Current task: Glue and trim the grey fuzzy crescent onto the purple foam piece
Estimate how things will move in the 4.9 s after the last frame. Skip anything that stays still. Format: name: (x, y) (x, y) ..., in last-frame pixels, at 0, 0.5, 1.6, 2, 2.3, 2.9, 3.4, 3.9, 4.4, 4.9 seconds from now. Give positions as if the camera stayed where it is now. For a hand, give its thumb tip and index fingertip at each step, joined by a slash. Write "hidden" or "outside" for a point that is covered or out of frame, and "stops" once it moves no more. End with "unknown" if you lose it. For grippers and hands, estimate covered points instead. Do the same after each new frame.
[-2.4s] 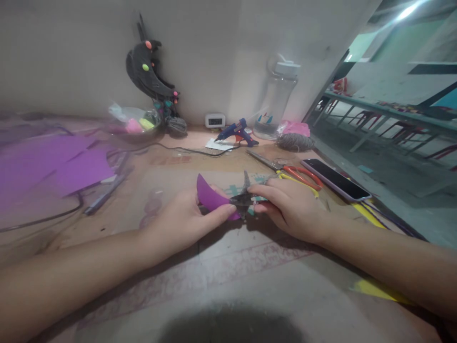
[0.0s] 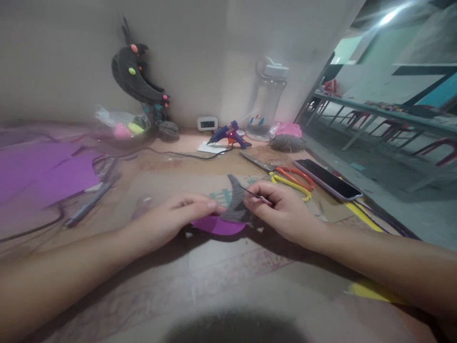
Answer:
purple foam crescent partly wrapped in grey yarn: (228, 216) (223, 227) (218, 208) (221, 209) (221, 211) (217, 206) (218, 207) (217, 207) (214, 191) (216, 189)
small pink thread snips: (256, 196) (247, 202) (241, 199) (239, 199) (240, 200) (241, 202) (241, 202) (244, 195) (247, 165) (240, 181)
right hand: (242, 201)/(250, 210) (236, 207)/(241, 212) (248, 202)/(243, 193) (245, 202)/(241, 194) (245, 204)/(240, 194) (247, 209)/(241, 194) (246, 205)/(241, 195) (251, 201)/(244, 191) (255, 175)/(247, 159) (238, 198)/(230, 175)

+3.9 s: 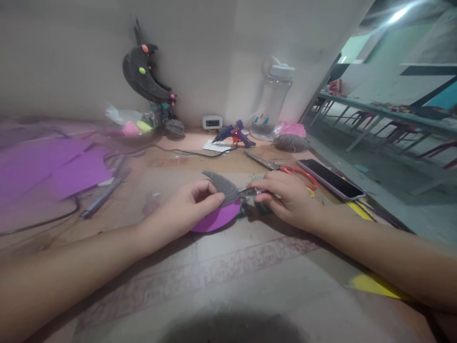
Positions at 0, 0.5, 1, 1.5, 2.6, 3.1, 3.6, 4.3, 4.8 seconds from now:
purple foam crescent partly wrapped in grey yarn: (224, 203) (221, 188) (223, 186) (221, 184) (216, 183) stops
small pink thread snips: (251, 191) (253, 164) (247, 178) (242, 177) stops
blue hot glue gun: (233, 132) (233, 132) (233, 132) (233, 132) (232, 132) (245, 122) (287, 173) (275, 183) (276, 183)
left hand: (225, 195)/(213, 208) (216, 181)/(214, 190) (219, 183)/(221, 187) (217, 181)/(214, 186) (213, 175)/(208, 183) (214, 176)/(209, 186) (214, 182)/(213, 185) stops
right hand: (256, 198)/(249, 188) (259, 174)/(252, 158) (244, 195)/(236, 173) (247, 199)/(240, 205) (237, 136)/(243, 130) (242, 135)/(247, 139) (272, 179)/(272, 182) (267, 189)/(268, 184) (268, 190)/(268, 186)

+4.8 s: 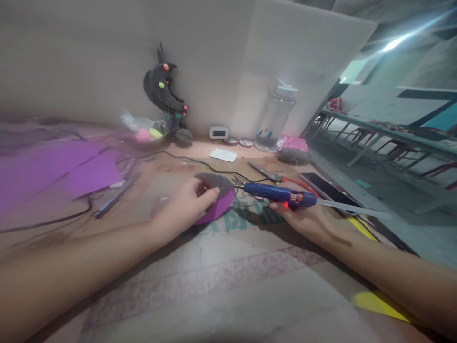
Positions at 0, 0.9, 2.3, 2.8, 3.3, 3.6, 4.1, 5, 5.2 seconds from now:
purple foam crescent partly wrapped in grey yarn: (222, 194) (222, 195) (224, 196) (225, 197) (223, 196) (225, 197) (226, 201) (228, 206) (230, 208)
blue hot glue gun: (280, 194) (280, 195) (239, 140) (239, 144) stops
left hand: (219, 189)/(215, 193) (220, 189)/(216, 195) (221, 188)/(213, 197) (222, 189)/(214, 198) (222, 190)/(218, 194) (223, 192)/(217, 198) (225, 195)/(224, 198) (226, 201)/(232, 205) (227, 204)/(232, 208)
right hand: (272, 201)/(272, 197) (272, 200)/(276, 199) (239, 147)/(240, 144) (251, 148)/(251, 145) (235, 201)/(230, 182) (242, 192)/(241, 188) (243, 191)/(242, 194) (240, 192)/(240, 195) (240, 192)/(239, 198)

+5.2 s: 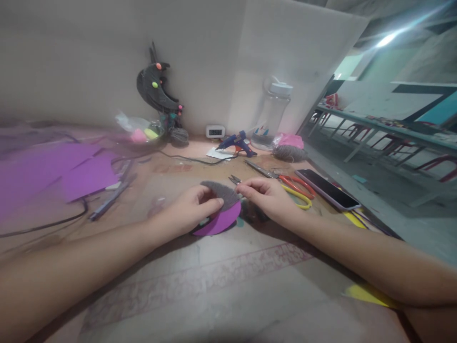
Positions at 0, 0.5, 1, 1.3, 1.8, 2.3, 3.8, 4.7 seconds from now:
purple foam crescent partly wrapped in grey yarn: (227, 206) (228, 203) (223, 192) (218, 185) (225, 185) (230, 194) (226, 187) (223, 181)
blue hot glue gun: (236, 142) (236, 142) (236, 142) (236, 142) (236, 142) (236, 142) (282, 186) (267, 201)
loose length of grey yarn: hidden hidden hidden (276, 190) (267, 241) (260, 256) stops
left hand: (224, 202)/(229, 206) (225, 198)/(226, 199) (218, 187)/(223, 184) (212, 178)/(217, 179) (217, 180)/(213, 192) (220, 184)/(218, 196) (217, 183)/(213, 191) (215, 180)/(211, 188)
right hand: (237, 190)/(235, 196) (235, 194)/(234, 201) (242, 195)/(234, 196) (275, 182)/(277, 189) (293, 226)/(277, 225) (261, 165)/(257, 160) (266, 192)/(269, 194) (253, 209)/(265, 210)

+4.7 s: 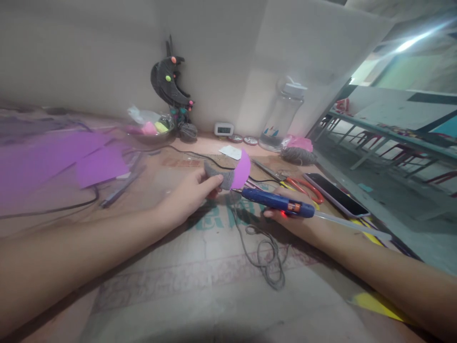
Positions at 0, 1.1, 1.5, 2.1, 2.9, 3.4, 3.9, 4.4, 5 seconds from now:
purple foam crescent partly wrapped in grey yarn: (233, 179) (234, 179) (234, 182) (235, 184) (237, 184) (236, 182) (241, 189) (242, 191) (233, 172)
blue hot glue gun: (277, 202) (277, 199) (278, 196) (279, 194) (286, 190) (306, 182) (264, 140) (244, 141) (248, 143)
left hand: (225, 178)/(220, 185) (226, 178)/(222, 186) (227, 180)/(220, 188) (228, 181)/(220, 189) (229, 182)/(223, 190) (227, 178)/(220, 189) (231, 186)/(228, 191) (234, 186)/(231, 192) (227, 181)/(223, 186)
right hand: (261, 208)/(272, 211) (264, 205)/(275, 209) (267, 204)/(274, 207) (265, 202)/(268, 198) (271, 197)/(271, 197) (290, 188)/(279, 187) (261, 147)/(262, 147) (247, 147)/(250, 145) (247, 190)/(241, 179)

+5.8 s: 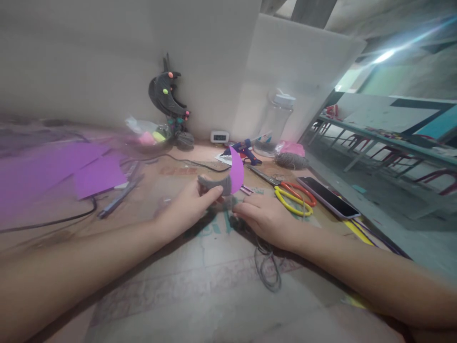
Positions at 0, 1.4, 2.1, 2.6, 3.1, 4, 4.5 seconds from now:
purple foam crescent partly wrapped in grey yarn: (230, 183) (238, 199) (237, 204) (236, 202) (238, 203) (234, 203) (239, 207)
loose length of grey yarn: (266, 262) (269, 264) (268, 264) (266, 256) (265, 257) (265, 256) (263, 244)
left hand: (225, 189)/(222, 197) (232, 205)/(238, 199) (235, 216)/(232, 206) (235, 212)/(230, 202) (234, 214)/(232, 208) (227, 197)/(230, 198) (226, 199)/(230, 201)
right hand: (239, 212)/(237, 216) (244, 205)/(241, 209) (246, 205)/(244, 209) (250, 199)/(250, 202) (248, 198)/(247, 201) (245, 202)/(243, 207) (249, 199)/(250, 201)

